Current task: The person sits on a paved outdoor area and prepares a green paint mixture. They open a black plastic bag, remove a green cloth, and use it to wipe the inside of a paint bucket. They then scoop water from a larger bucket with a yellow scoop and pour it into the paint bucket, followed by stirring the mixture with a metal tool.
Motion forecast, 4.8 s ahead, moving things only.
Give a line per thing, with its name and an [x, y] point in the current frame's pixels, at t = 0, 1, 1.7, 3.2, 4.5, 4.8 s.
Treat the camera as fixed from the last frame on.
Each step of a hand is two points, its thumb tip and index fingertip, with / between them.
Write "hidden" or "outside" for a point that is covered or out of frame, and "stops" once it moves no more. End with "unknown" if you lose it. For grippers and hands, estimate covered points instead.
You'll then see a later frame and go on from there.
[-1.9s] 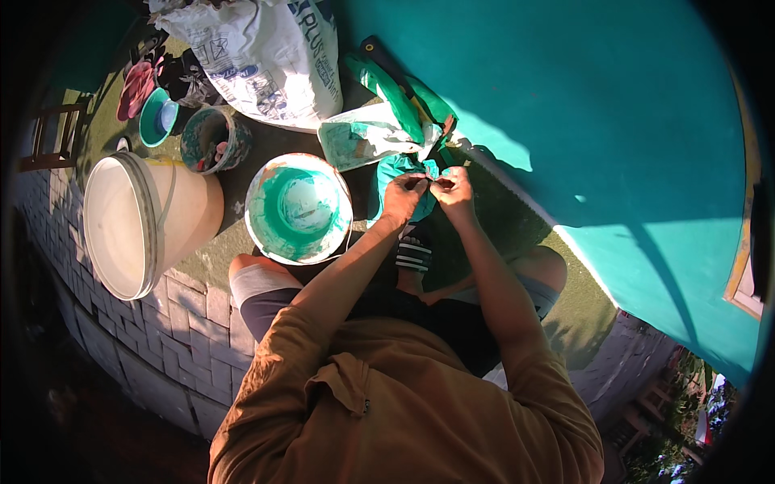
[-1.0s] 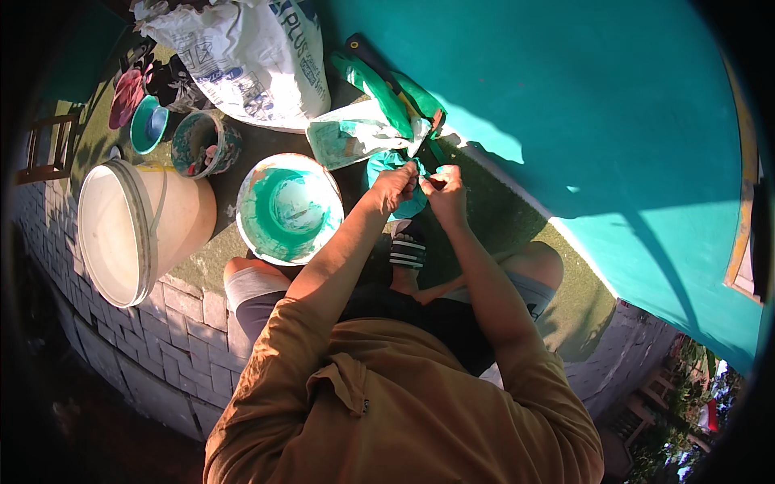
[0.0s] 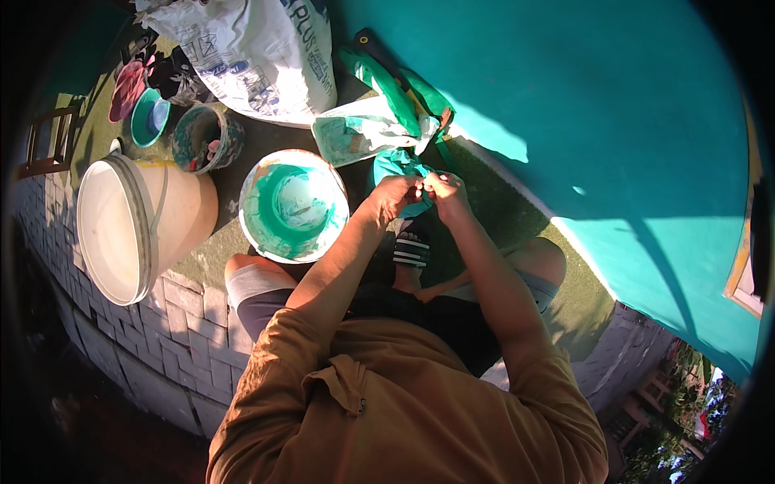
right hand: [427, 176]/[432, 182] [436, 169]/[437, 177] [430, 174]/[442, 158] [428, 177]/[436, 174] [437, 175]/[437, 181] [445, 172]/[445, 179]

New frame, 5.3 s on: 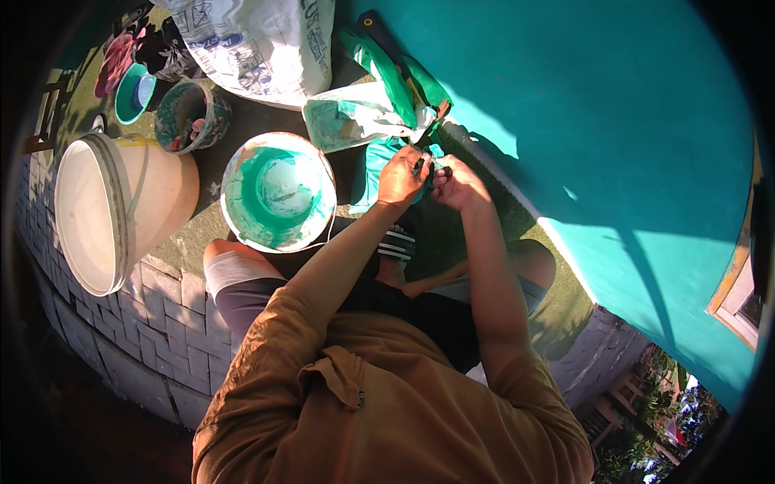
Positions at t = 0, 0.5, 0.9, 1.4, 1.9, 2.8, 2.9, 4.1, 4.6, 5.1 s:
teal plastic bag of paint: [385, 169] [405, 182] [400, 182] [395, 183] [394, 185] [405, 174] [404, 171] [394, 173] stops
thin plastic tie strip: hidden hidden hidden hidden hidden [450, 133] [449, 131] [482, 162] hidden hidden
left hand: [427, 164]/[422, 159] [420, 155]/[418, 154] [414, 148]/[412, 156] [419, 153]/[418, 153] [420, 156]/[417, 155] [413, 166]/[408, 149] [411, 168]/[402, 152] [357, 185]/[358, 181] [359, 197]/[360, 194] [365, 199]/[363, 195]
right hand: [439, 157]/[442, 163] [436, 160]/[436, 159] [425, 161]/[431, 158] [426, 164]/[430, 152] [425, 167]/[430, 155] [449, 135]/[455, 133] [454, 130]/[461, 128] [479, 163]/[489, 159] [470, 186]/[481, 180] [425, 170]/[437, 168]

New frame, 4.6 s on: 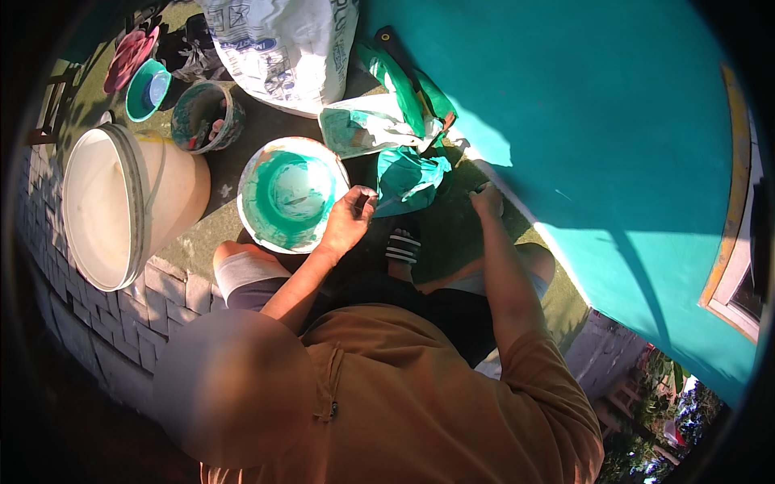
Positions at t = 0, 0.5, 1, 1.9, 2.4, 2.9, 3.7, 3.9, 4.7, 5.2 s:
teal plastic bag of paint: [407, 180] [407, 180] [402, 182] [403, 172] [401, 181] [379, 216] [307, 224] [308, 222] [318, 216] [318, 217]
left hand: [374, 202]/[375, 198] [379, 204]/[377, 200] [381, 208]/[378, 203] [410, 181]/[406, 179] [401, 185]/[399, 182] [423, 232]/[387, 151] [352, 192]/[366, 182] [351, 191]/[377, 184] [367, 191]/[411, 189] [370, 190]/[412, 196]
right hand: [472, 195]/[483, 189] [432, 178]/[443, 177] [435, 178]/[438, 175] [421, 179]/[425, 167] [428, 183]/[427, 177] [450, 208]/[445, 197] [329, 182]/[323, 167] [335, 185]/[335, 166] [344, 180]/[346, 157] [346, 181]/[348, 157]

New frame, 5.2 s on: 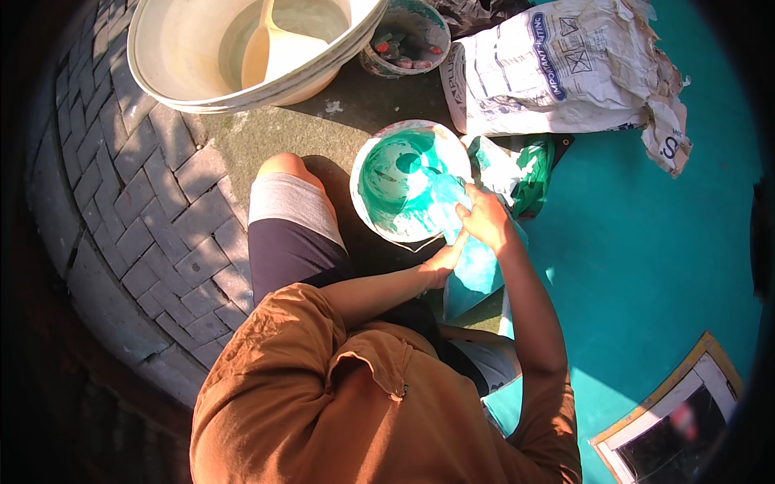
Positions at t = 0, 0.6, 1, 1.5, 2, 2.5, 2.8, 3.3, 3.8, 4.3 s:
left hand: [463, 226]/[481, 252] [468, 230]/[481, 250] [469, 229]/[476, 245] [471, 231]/[469, 251] [471, 231]/[470, 233] [470, 233]/[468, 243] [476, 229]/[460, 256] [477, 228]/[457, 254] [482, 227]/[466, 238] [483, 226]/[458, 250]
right hand: [459, 207]/[468, 188] [461, 211]/[472, 194] [453, 210]/[478, 192] [454, 213]/[475, 187] [457, 208]/[474, 186] [460, 209]/[474, 200] [463, 209]/[472, 198] [464, 208]/[473, 194] [457, 204]/[486, 181] [457, 201]/[480, 182]

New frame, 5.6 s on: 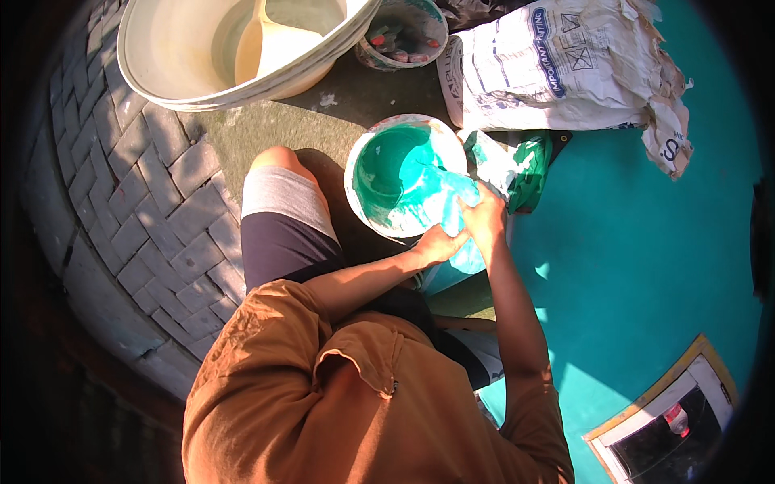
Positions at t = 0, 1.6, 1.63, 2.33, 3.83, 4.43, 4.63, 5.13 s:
teal plastic bag of paint: [455, 215] [450, 213] [450, 213] [447, 211] [441, 213] [441, 212] [436, 205] [435, 211]
left hand: [472, 232]/[467, 220] [458, 232]/[448, 230] [458, 232]/[448, 231] [456, 239]/[443, 237] [455, 237]/[448, 232] [461, 236]/[435, 248] [452, 228]/[426, 240] [447, 226]/[421, 235]
right hand: [459, 199]/[471, 187] [453, 203]/[469, 188] [453, 203]/[468, 188] [447, 202]/[455, 186] [438, 205]/[455, 196] [443, 199]/[456, 189] [436, 187]/[448, 178] [436, 186]/[445, 168]

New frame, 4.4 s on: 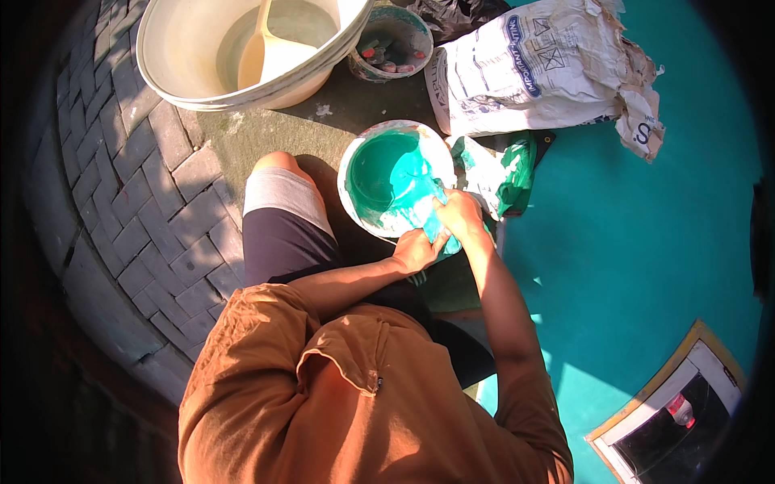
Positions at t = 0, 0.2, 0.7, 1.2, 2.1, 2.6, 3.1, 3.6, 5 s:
left hand: [451, 235]/[427, 249] [442, 228]/[418, 241] [437, 226]/[413, 237] [437, 231]/[419, 232] [433, 224]/[419, 231] [433, 221]/[420, 240] [433, 222]/[418, 242] [433, 222]/[420, 240] [428, 219]/[409, 209]
right hand: [433, 200]/[445, 192] [425, 189]/[437, 181] [426, 188]/[434, 171] [424, 186]/[432, 176] [430, 192]/[435, 181] [417, 184]/[431, 177] [409, 174]/[426, 169] [413, 172]/[428, 165] [415, 169]/[425, 161]

